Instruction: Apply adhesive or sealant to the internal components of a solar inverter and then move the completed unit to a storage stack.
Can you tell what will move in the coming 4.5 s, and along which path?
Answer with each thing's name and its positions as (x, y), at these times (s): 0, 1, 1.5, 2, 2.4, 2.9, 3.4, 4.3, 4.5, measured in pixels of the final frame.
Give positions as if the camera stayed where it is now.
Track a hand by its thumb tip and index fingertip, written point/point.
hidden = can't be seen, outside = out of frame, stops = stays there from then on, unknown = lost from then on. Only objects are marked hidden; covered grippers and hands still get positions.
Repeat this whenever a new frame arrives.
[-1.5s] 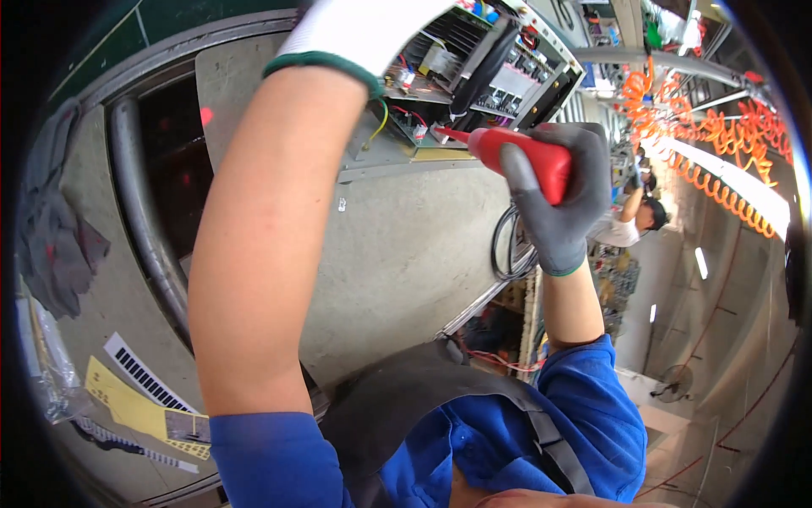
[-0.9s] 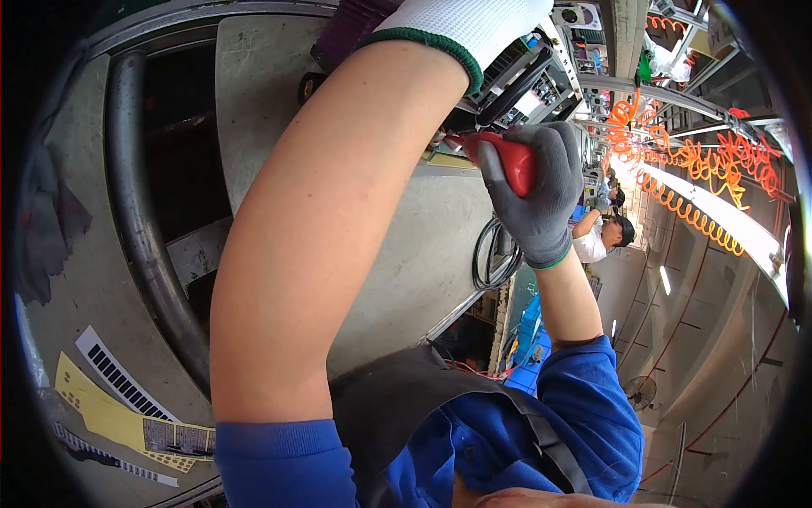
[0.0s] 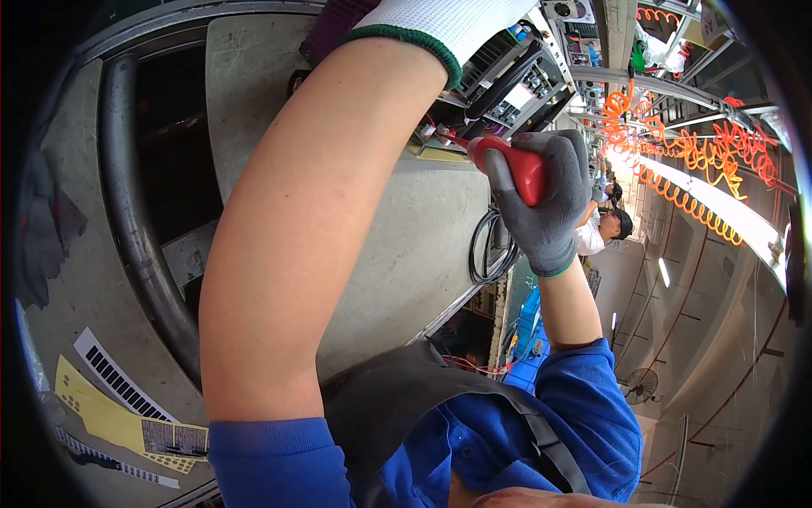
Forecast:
red adhesive squeeze bottle: (511, 166) (587, 251) (404, 403) outside hidden hidden hidden hidden hidden
left hand: outside (509, 164)/(534, 138) outside outside outside outside outside outside outside
right hand: (493, 153)/(520, 148) (592, 244)/(574, 228) (450, 393)/(383, 407) outside unknown

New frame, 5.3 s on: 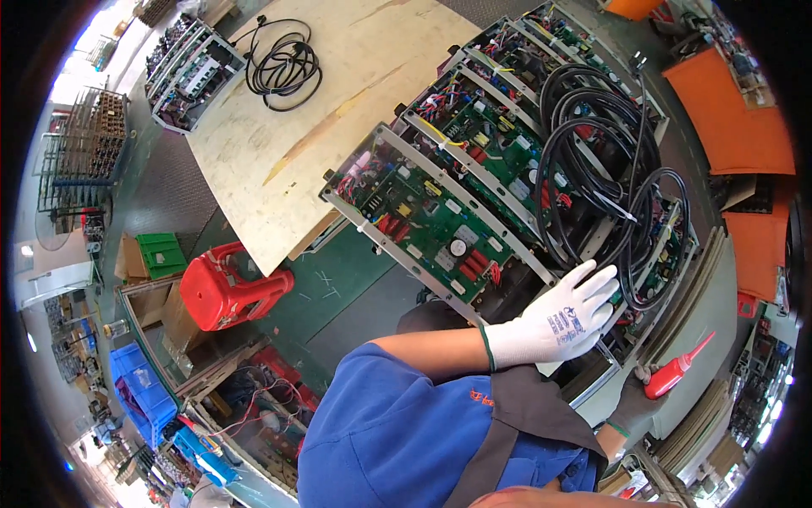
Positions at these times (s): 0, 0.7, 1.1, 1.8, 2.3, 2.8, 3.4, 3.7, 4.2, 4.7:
red adhesive squeeze bottle: (667, 376) (647, 409) (585, 324) (526, 300) (416, 239) (382, 210) (395, 200) (412, 189) (425, 169) (396, 187)
left hand: (595, 336)/(610, 308) (449, 329)/(474, 299) (366, 276)/(387, 240) (336, 186)/(349, 131) (363, 164)/(390, 132) (361, 163)/(398, 136) (363, 162)/(396, 135) unknown
right hand: (670, 384)/(660, 370) (653, 429)/(641, 396) (615, 341)/(575, 310) (538, 328)/(557, 299) (390, 247)/(443, 227) (362, 225)/(392, 194) (388, 194)/(415, 180) (391, 183)/(430, 163) (401, 153)/(439, 144) (374, 179)/(416, 157)

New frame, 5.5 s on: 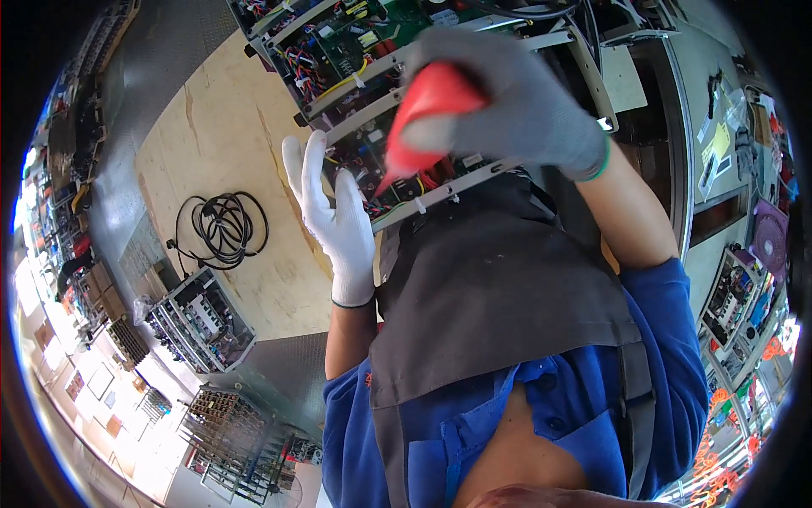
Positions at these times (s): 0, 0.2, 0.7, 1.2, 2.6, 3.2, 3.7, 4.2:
red adhesive squeeze bottle: (429, 114) (545, 9) outside outside (630, 392) (718, 289) (730, 139) (743, 161)
left hand: (343, 175)/(318, 138) (345, 182)/(309, 149) (339, 210)/(305, 172) (348, 196)/(311, 161) (692, 304)/(699, 306) (707, 283)/(703, 273) (715, 136)/(711, 125) (730, 154)/(736, 137)
right hand: (429, 144)/(428, 98) outside outside outside (628, 378)/(617, 378) (696, 312)/(708, 297) (666, 309)/(659, 306) (657, 362)/(650, 359)

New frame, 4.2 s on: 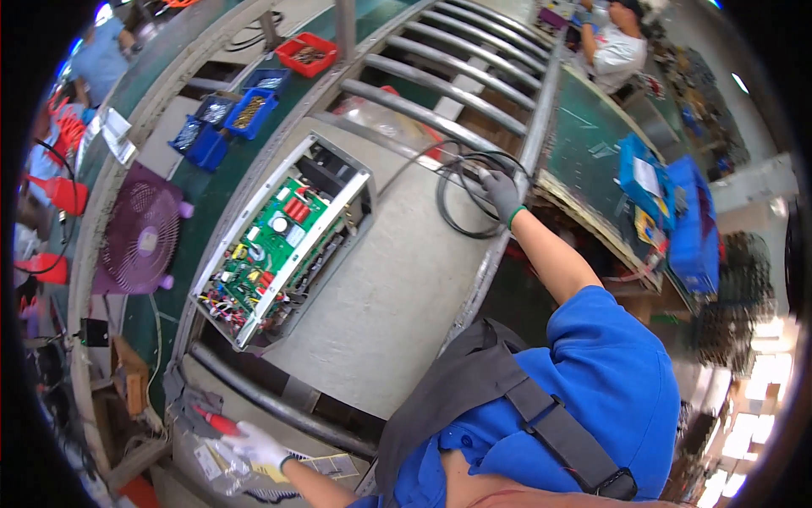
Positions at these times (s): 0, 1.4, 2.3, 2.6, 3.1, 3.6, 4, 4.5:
red adhesive squeeze bottle: (221, 423) (215, 403) (215, 403) (215, 403) (215, 403) hidden hidden hidden
open inverter unit with purple front panel: (284, 244) (281, 254) (381, 285) (448, 348) (595, 464) (618, 477) (606, 469) (631, 475)
coiled black power cable: (478, 193) (293, 139) (293, 204) (369, 236) (561, 483) outside outside outside
left hand: (239, 425)/(223, 437) (271, 386)/(271, 380) (391, 375)/(388, 355) (466, 426)/(457, 406) (622, 436)/(613, 437) (641, 426)/(633, 431) (628, 432)/(616, 437) (652, 437)/(641, 443)
right hand: (480, 172)/(481, 175) (310, 135)/(301, 159) (311, 166)/(302, 205) (355, 257)/(354, 277) outside outside outside/(573, 506) outside

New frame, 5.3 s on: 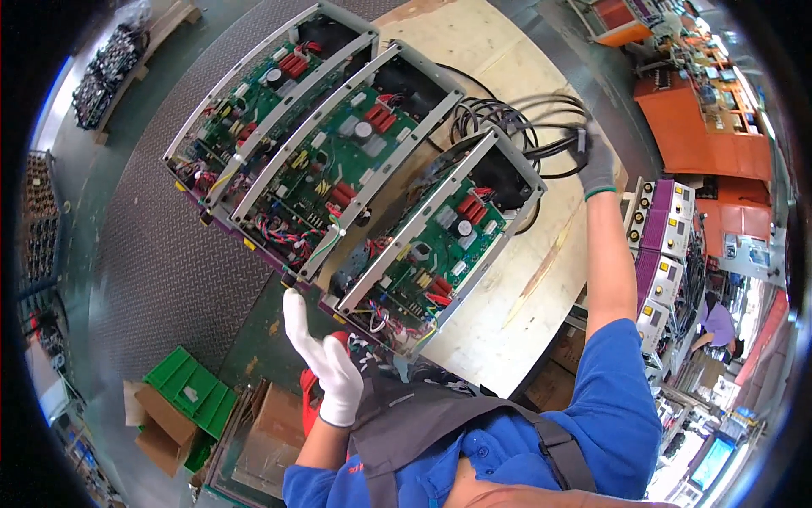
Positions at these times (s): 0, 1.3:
left hand: (322, 334)/(296, 301) (316, 305)/(339, 294)
right hand: (591, 121)/(578, 122) (542, 164)/(522, 154)

